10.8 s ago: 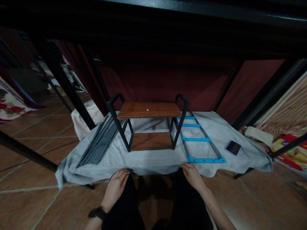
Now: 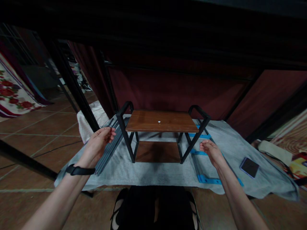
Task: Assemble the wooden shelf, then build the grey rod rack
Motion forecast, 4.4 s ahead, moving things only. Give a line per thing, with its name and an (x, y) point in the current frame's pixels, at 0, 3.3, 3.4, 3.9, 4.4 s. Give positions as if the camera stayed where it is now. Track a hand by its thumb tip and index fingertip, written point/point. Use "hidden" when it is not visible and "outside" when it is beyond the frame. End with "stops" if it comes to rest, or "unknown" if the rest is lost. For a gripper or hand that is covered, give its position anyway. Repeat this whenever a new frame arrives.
wooden shelf with black metal frame: (159, 132) (301, 201) outside outside (253, 211)
right hand: (203, 144)/(203, 143) outside outside outside (284, 200)/(287, 200)

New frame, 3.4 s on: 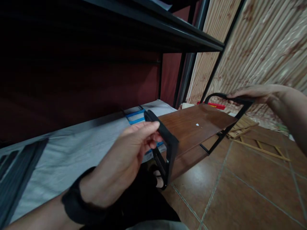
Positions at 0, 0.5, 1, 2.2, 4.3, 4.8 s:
wooden shelf with black metal frame: (193, 135) (193, 150) (182, 145) (183, 147) (170, 149) (170, 149)
blue and grey rack side frame: (140, 123) (140, 123) (140, 123) (140, 123) (92, 157) (97, 155)
left hand: (162, 123)/(162, 127) (179, 157)/(178, 157) (176, 155)/(174, 155) (174, 153)/(173, 154) (70, 191)/(69, 189) (78, 187)/(77, 185)
right hand: (227, 96)/(226, 100) (205, 133)/(207, 133) (191, 132)/(193, 131) (195, 133)/(197, 128) (114, 157)/(116, 160) unknown

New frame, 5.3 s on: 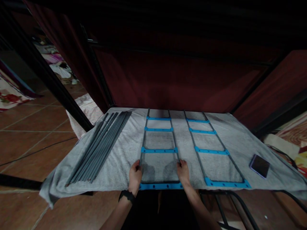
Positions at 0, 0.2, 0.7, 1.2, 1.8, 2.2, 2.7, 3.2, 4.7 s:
grey rod: hidden hidden hidden hidden hidden hidden hidden (113, 139) (201, 147)
left hand: (141, 167)/(141, 162) (140, 167)/(139, 162) (138, 166)/(137, 161) (137, 166)/(137, 160) (135, 167)/(137, 160) (107, 167)/(108, 159) (97, 166)/(101, 163) (100, 164)/(99, 162) (135, 165)/(135, 159)
right hand: (178, 163)/(177, 160) (177, 163)/(176, 160) (174, 162)/(174, 159) (174, 162)/(173, 157) (173, 163)/(174, 158) (173, 163)/(175, 158) (173, 164)/(174, 158) (173, 163)/(174, 158) (193, 144)/(195, 148)

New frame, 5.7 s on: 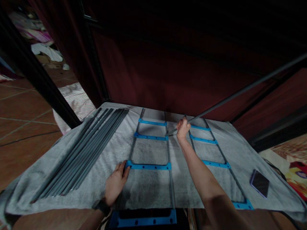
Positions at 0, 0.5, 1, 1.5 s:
grey rod: (221, 104) (214, 101) (209, 93) (203, 92)
right hand: (184, 118)/(183, 126) (180, 119)/(180, 127) (176, 118)/(177, 126) (174, 116)/(176, 124)

